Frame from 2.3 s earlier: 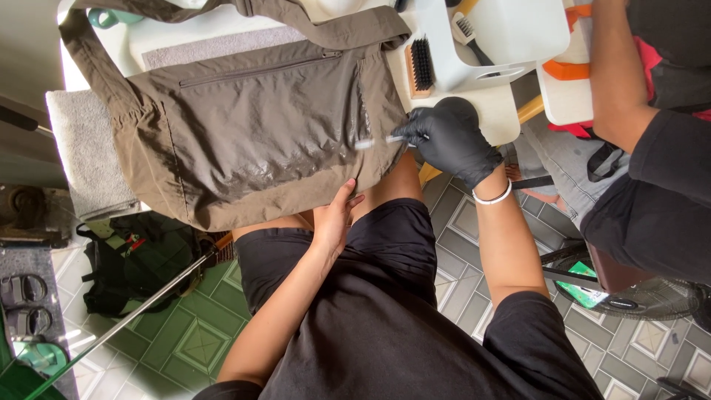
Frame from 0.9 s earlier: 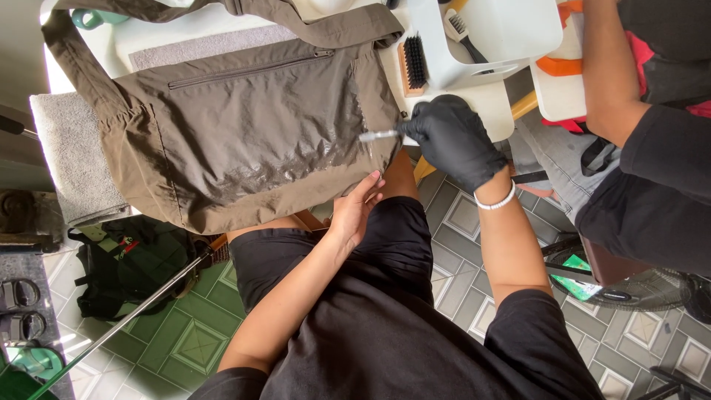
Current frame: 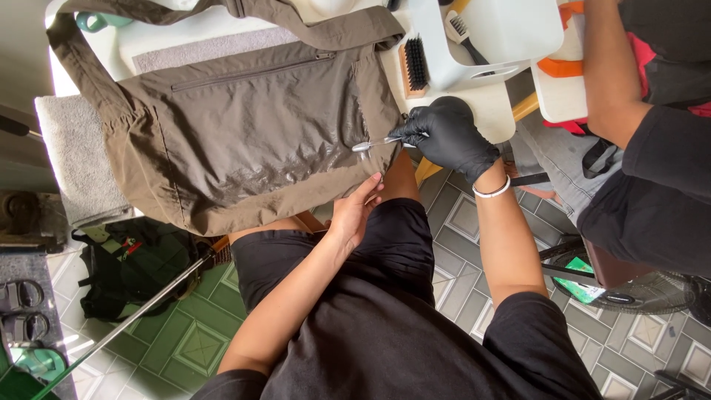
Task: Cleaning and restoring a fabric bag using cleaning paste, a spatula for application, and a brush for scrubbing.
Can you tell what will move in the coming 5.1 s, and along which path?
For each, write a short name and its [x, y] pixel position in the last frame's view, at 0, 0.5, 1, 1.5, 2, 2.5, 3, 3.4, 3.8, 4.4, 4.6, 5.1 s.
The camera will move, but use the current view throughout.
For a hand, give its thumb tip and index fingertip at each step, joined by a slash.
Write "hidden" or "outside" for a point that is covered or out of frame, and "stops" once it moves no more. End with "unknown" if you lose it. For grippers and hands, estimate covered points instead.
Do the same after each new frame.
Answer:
clear-handled toothbrush: [388, 140] [396, 145] [401, 153] [375, 150] [365, 149] [339, 150] [300, 180] [258, 175] [222, 164] [258, 104] [274, 95] [237, 169]
left hand: [382, 175]/[380, 185] [382, 176]/[379, 183] [382, 175]/[379, 183] [370, 180]/[372, 193] [338, 189]/[346, 195] [316, 194]/[325, 199] [226, 218]/[209, 222] [172, 212]/[168, 210] [163, 213]/[154, 211] [159, 205]/[166, 209] [160, 203]/[161, 207] [170, 199]/[166, 195]
right hand: [403, 136]/[398, 137] [416, 144]/[418, 154] [422, 158]/[429, 171] [389, 147]/[384, 151] [380, 149]/[375, 149] [352, 150]/[345, 149] [314, 176]/[304, 177] [277, 178]/[267, 176] [244, 166]/[232, 164] [267, 109]/[261, 106] [289, 100]/[276, 97] [264, 168]/[237, 167]

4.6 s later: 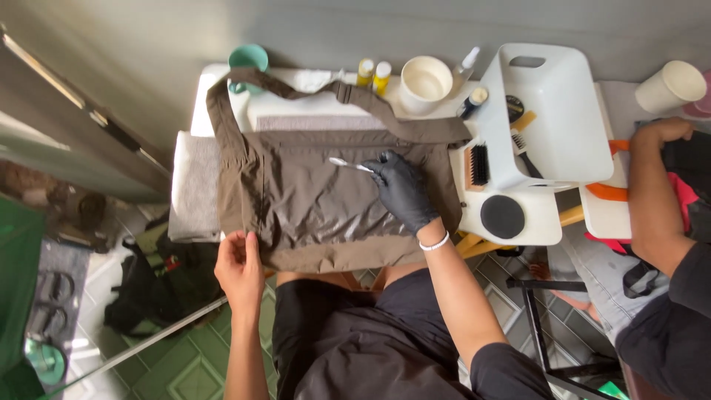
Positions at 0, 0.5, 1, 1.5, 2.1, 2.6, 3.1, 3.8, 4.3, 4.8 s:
clear-handled toothbrush: [360, 167] [317, 220] [316, 223] [307, 243] [306, 245] [321, 225] [320, 217] [334, 219] [377, 182] [394, 170]
left hand: [248, 234]/[245, 238] [258, 233]/[252, 228] [257, 235]/[255, 228] [257, 235]/[255, 229] [255, 234]/[254, 229] [254, 232]/[251, 227] [254, 234]/[240, 221] [253, 241]/[236, 230] [260, 235]/[252, 219] [258, 242]/[243, 219]
right hand: [370, 173]/[360, 169] [338, 223]/[316, 218] [344, 227]/[317, 220] [327, 242]/[306, 238] [322, 244]/[302, 240] [337, 236]/[321, 226] [339, 230]/[324, 216] [351, 236]/[338, 219] [392, 191]/[385, 188] [447, 192]/[453, 175]

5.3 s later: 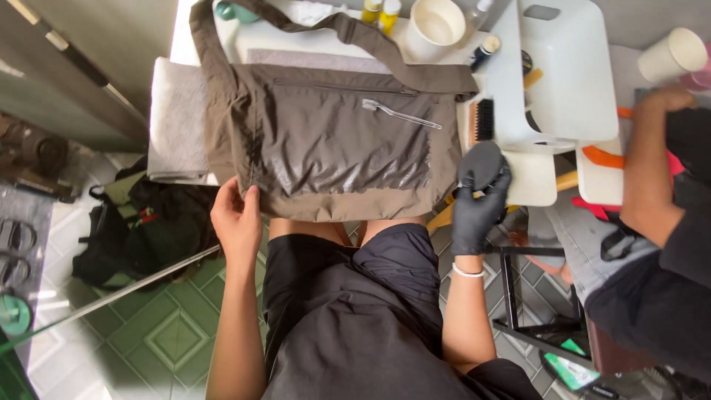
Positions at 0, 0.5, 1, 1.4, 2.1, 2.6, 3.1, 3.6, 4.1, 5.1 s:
round black sponge pad: [481, 166] [262, 177] [317, 176] [302, 165] [357, 174] [337, 172] [377, 170] [390, 172] [438, 153] [455, 163]
left hand: [252, 186]/[245, 178] [239, 186]/[248, 179] [240, 190]/[245, 185] [252, 190]/[233, 201] [251, 191]/[248, 181] [297, 193]/[287, 192] [338, 210]/[344, 247] [278, 160]/[274, 143] [277, 157]/[275, 142] [402, 154]/[402, 141]
right hand: [470, 173]/[501, 159] [266, 181]/[254, 175] [321, 186]/[307, 180] [314, 173]/[290, 170] [359, 188]/[349, 188] [340, 191]/[331, 186] [383, 182]/[361, 181] [398, 182]/[377, 177] [433, 163]/[418, 153] [439, 179]/[435, 160]

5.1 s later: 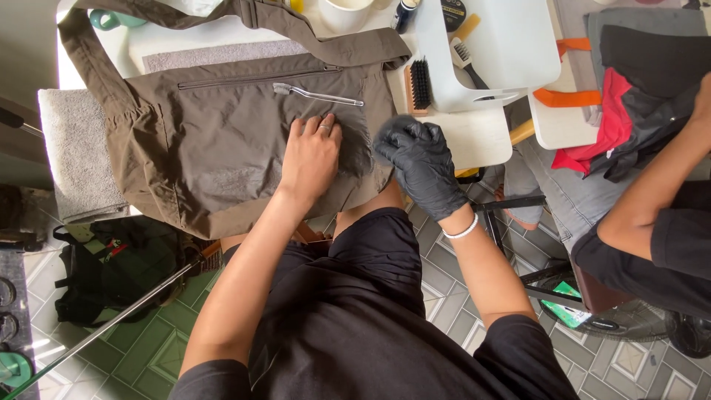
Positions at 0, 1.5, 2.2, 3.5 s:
round black sponge pad: [396, 139] [354, 154] [298, 167] [452, 142]
left hand: [338, 140]/[337, 127] [274, 123]/[297, 107] [195, 143]/[197, 119] [241, 93]/[236, 75]
right hand: [382, 160]/[373, 141] [363, 164]/[341, 151] [300, 185]/[291, 178] [330, 120]/[323, 102]

